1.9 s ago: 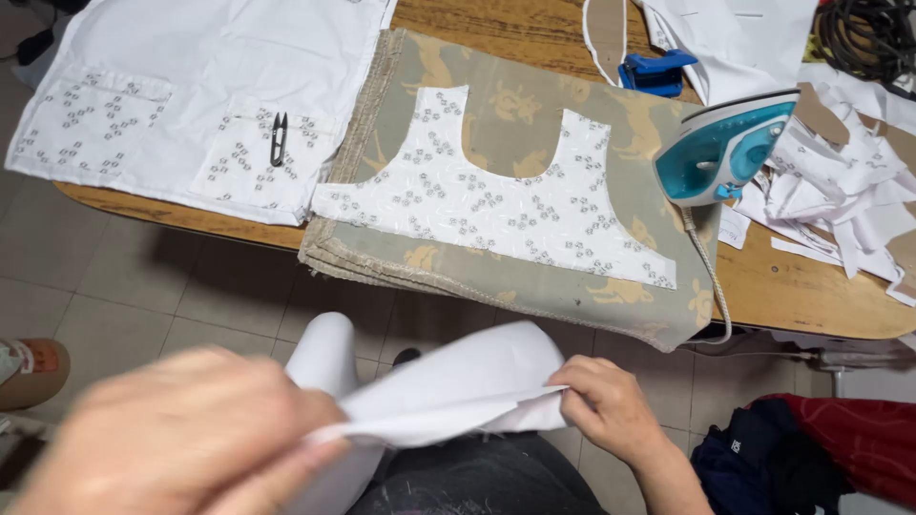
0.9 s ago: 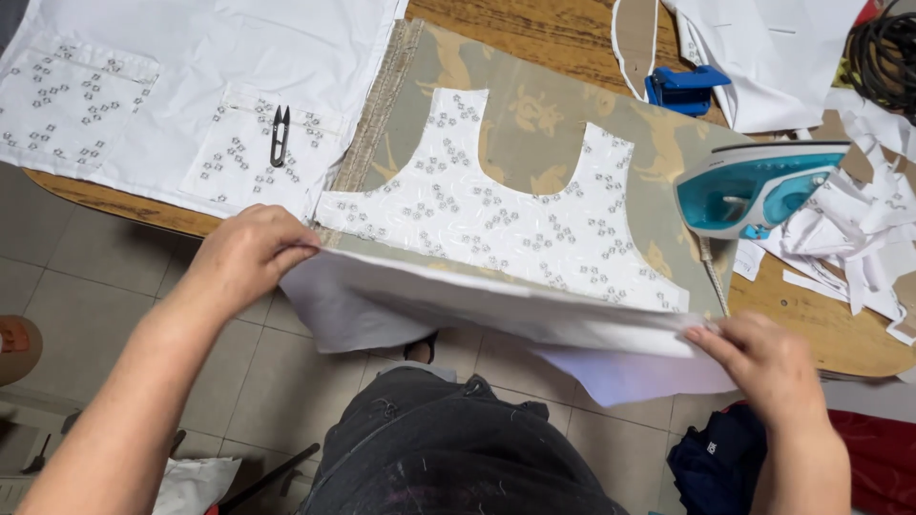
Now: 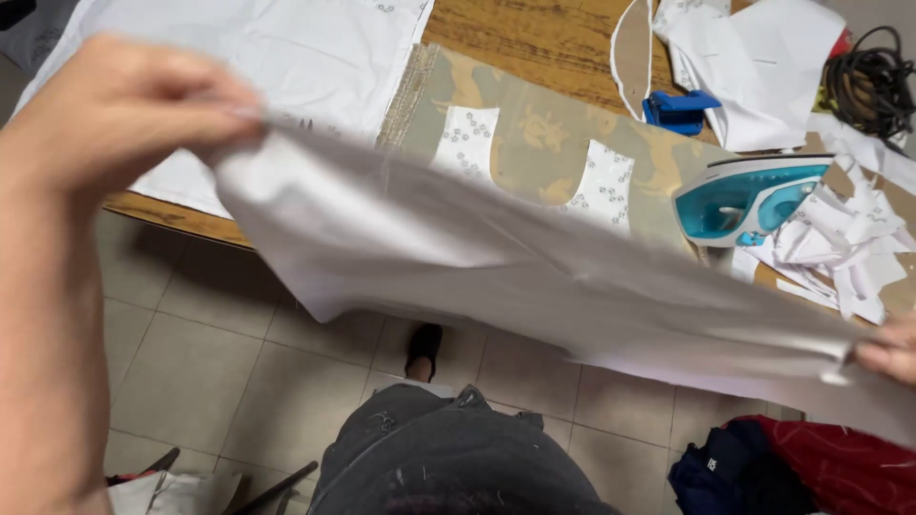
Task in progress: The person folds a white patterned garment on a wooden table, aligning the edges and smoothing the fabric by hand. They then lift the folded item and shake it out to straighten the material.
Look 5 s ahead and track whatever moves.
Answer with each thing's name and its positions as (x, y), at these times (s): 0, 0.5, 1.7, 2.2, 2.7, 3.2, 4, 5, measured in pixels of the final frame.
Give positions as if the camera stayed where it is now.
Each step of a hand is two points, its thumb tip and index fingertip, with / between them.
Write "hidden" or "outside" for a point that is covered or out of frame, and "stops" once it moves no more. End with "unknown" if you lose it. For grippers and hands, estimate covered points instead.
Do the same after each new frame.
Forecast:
plain white fabric panel: (530, 279) (507, 228) (567, 111) (541, 159) (537, 166) (550, 159) (535, 148) (536, 145)
white floral-print bodice piece: (537, 193) (537, 193) (537, 193) (537, 193) (537, 193) (516, 195) (496, 190) (510, 155)
left hand: (254, 139)/(260, 130) outside (329, 78)/(338, 91) (380, 204)/(381, 194) (378, 212)/(376, 199) (358, 202)/(363, 198) (350, 208)/(356, 206) (381, 214)/(382, 212)
right hand: (851, 357)/(828, 359) (765, 354)/(759, 370) (759, 255)/(744, 246) (676, 290)/(670, 287) (685, 305)/(673, 301) (689, 317)/(674, 296) (683, 305)/(684, 305) (649, 298)/(640, 285)

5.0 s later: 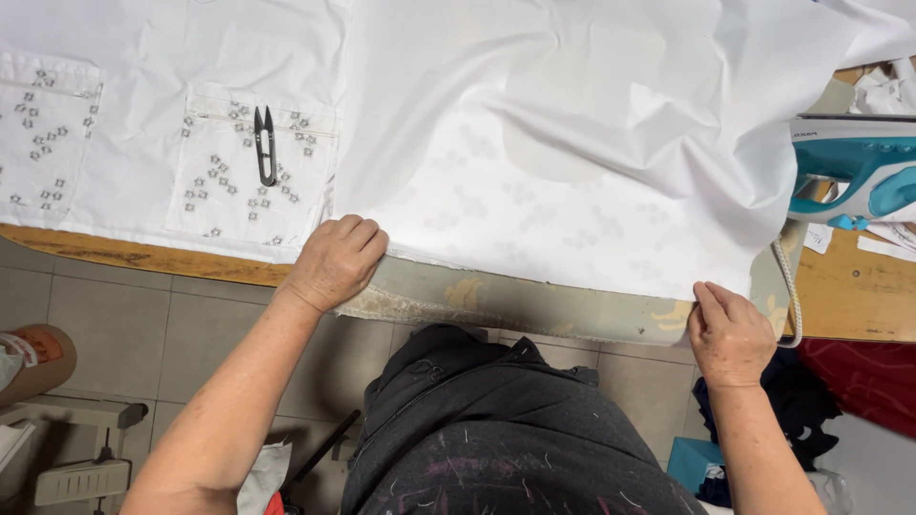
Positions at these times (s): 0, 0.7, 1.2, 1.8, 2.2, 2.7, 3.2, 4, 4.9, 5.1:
plain white fabric panel: (565, 122) (586, 88) (574, 194) (551, 146) (537, 124) (536, 126) (538, 136) (535, 127) stops
white floral-print bodice piece: (544, 229) (557, 222) (580, 347) (533, 236) (531, 207) (526, 209) (529, 220) (528, 212) (528, 207) (530, 204)
left hand: (375, 242)/(376, 241) (354, 155)/(361, 144) (325, 188)/(321, 172) (376, 138)/(369, 132) (457, 198)/(459, 169) (480, 212)/(475, 154) (474, 182)/(475, 164) (480, 163)/(480, 166) (504, 165)/(503, 170) (503, 176)/(501, 183)
right hand: (708, 298)/(697, 285) (765, 304)/(756, 284) (840, 362)/(845, 341) (720, 241)/(732, 233) (578, 249)/(599, 206) (567, 257)/(590, 207) (607, 213)/(607, 195) (604, 201)/(608, 192) (598, 214)/(600, 213) (595, 224)/(602, 220)

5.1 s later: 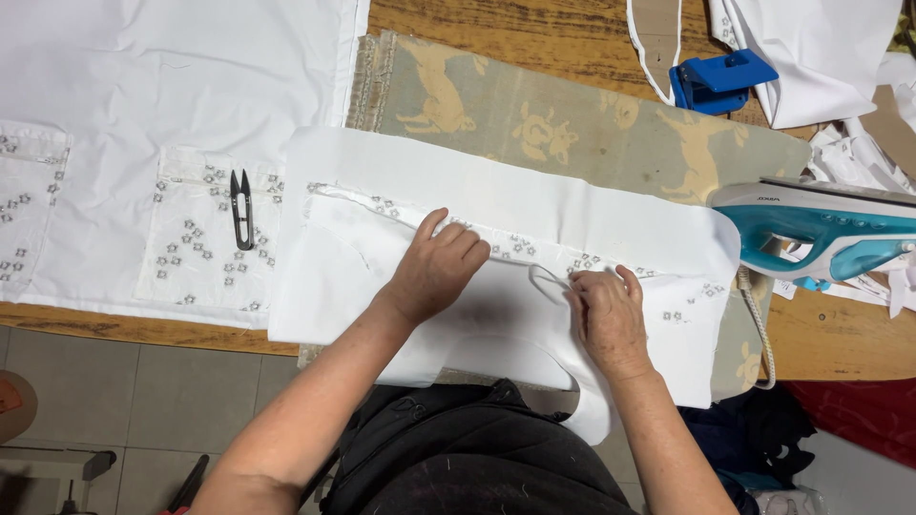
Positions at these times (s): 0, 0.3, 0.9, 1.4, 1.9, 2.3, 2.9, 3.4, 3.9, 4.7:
plain white fabric panel: (508, 200) (508, 200) (508, 200) (514, 207) (516, 209) (515, 236) (518, 242) (620, 230) (519, 348) (507, 293)
white floral-print bodice piece: (504, 283) (506, 280) (500, 283) (513, 289) (516, 265) (521, 225) (528, 241) (700, 385) (534, 298) (508, 364)
left hand: (478, 249)/(476, 257) (468, 274)/(466, 281) (459, 337)/(447, 330) (480, 260)/(484, 227) (480, 230)/(482, 217) (486, 171)/(489, 171) (467, 179)/(471, 171) (440, 173)/(424, 201) (390, 397)/(402, 411) (343, 305)/(344, 285)
right hand: (569, 291)/(575, 288) (564, 305)/(566, 289) (553, 359)/(555, 343) (567, 285)/(580, 250) (590, 268)/(589, 253) (601, 219)/(599, 201) (618, 236)/(620, 216) (847, 311)/(835, 276) (632, 425)/(601, 405) (652, 353)/(647, 336)

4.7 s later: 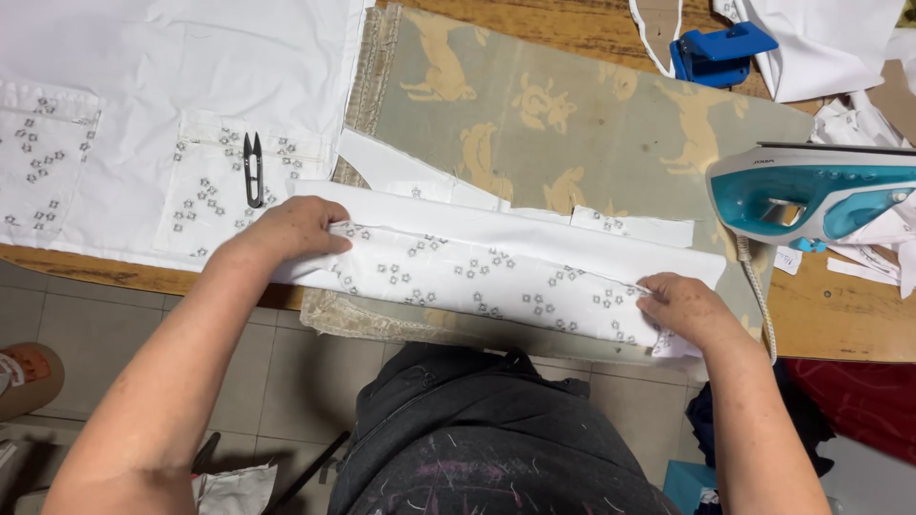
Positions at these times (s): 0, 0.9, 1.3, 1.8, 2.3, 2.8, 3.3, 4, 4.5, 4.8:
plain white fabric panel: (501, 236) (495, 271) (491, 287) (491, 284) (509, 277) (494, 291) (495, 299) (495, 294) (496, 290) (493, 284)
white floral-print bodice piece: (494, 286) (502, 226) (518, 223) (521, 215) (512, 220) (512, 220) (512, 220) (512, 220) (512, 220) (499, 301)
left hand: (345, 246)/(347, 231) (259, 291)/(278, 278) (242, 322)/(277, 312) (386, 341)/(415, 336) (396, 238)/(389, 213) (418, 244)/(411, 249) (421, 334)/(412, 310) (418, 306)/(414, 303) (456, 348)/(430, 309) (454, 328)/(454, 314)
right hand: (647, 307)/(644, 293) (698, 373)/(692, 362) (683, 390)/(673, 376) (682, 387)/(674, 374) (660, 287)/(653, 258) (622, 288)/(622, 285) (603, 331)/(605, 318) (609, 323)/(609, 316) (557, 326)/(557, 312) (554, 311)/(554, 305)

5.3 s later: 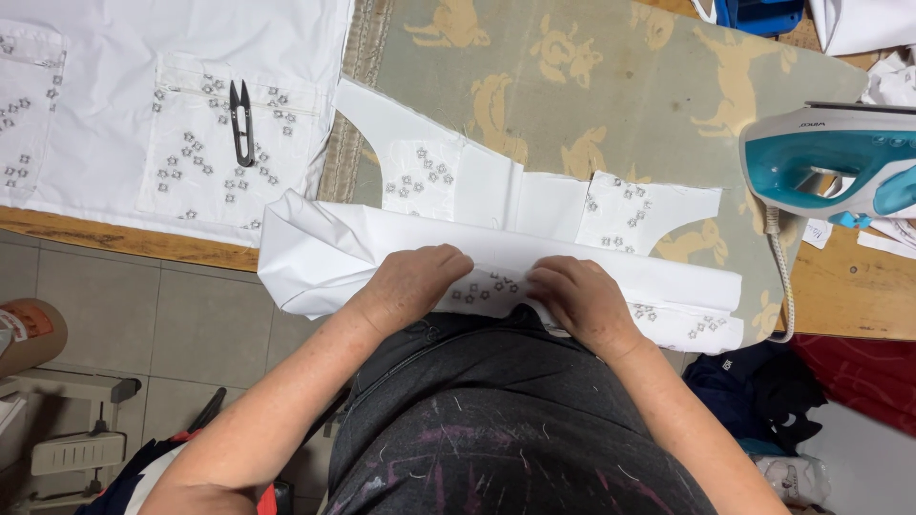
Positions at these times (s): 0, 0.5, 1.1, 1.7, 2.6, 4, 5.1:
plain white fabric panel: (498, 253) (498, 251) (503, 253) (503, 252) (502, 255) (511, 298) (523, 324)
white floral-print bodice piece: (501, 289) (499, 294) (508, 309) (508, 307) (499, 308) (530, 245) (575, 324)
left hand: (453, 270)/(463, 269) (451, 291)/(456, 275) (452, 282)/(449, 280) (455, 276)/(447, 273) (454, 279)/(439, 278) (477, 275)/(473, 265) (502, 343)/(510, 301)
right hand: (537, 291)/(532, 272) (528, 290)/(533, 273) (528, 289)/(535, 286) (530, 289)/(531, 284) (525, 294)/(526, 289) (513, 334)/(509, 332) (512, 352)/(504, 351)

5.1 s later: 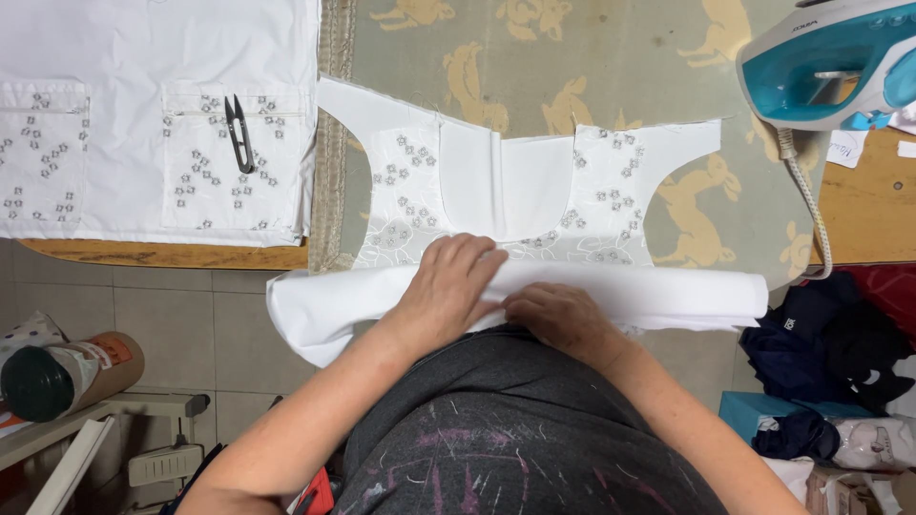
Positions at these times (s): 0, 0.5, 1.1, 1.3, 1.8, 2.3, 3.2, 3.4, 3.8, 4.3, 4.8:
plain white fabric panel: (518, 286) (493, 213) (482, 169) (477, 163) (480, 159) (489, 163) (495, 165) (496, 166) (490, 167) (523, 117) (585, 143)
white floral-print bodice piece: (518, 253) (488, 231) (477, 190) (468, 185) (476, 175) (489, 178) (499, 181) (500, 182) (500, 190) outside hidden
left hand: (498, 307)/(501, 264) (387, 214)/(391, 204) (407, 152)/(415, 145) (383, 143)/(387, 142) (423, 191)/(391, 154) (412, 183)/(401, 160) (396, 156)/(392, 151) (392, 155)/(390, 151) (367, 159)/(363, 156) outside unknown
right hand: (511, 315)/(505, 316) (528, 200)/(530, 191) (524, 139)/(532, 136) (521, 134)/(528, 131) (525, 120)/(531, 117) (572, 194)/(587, 171) (609, 160)/(611, 125) (615, 148)/(604, 126) (613, 139)/(615, 137) outside unknown

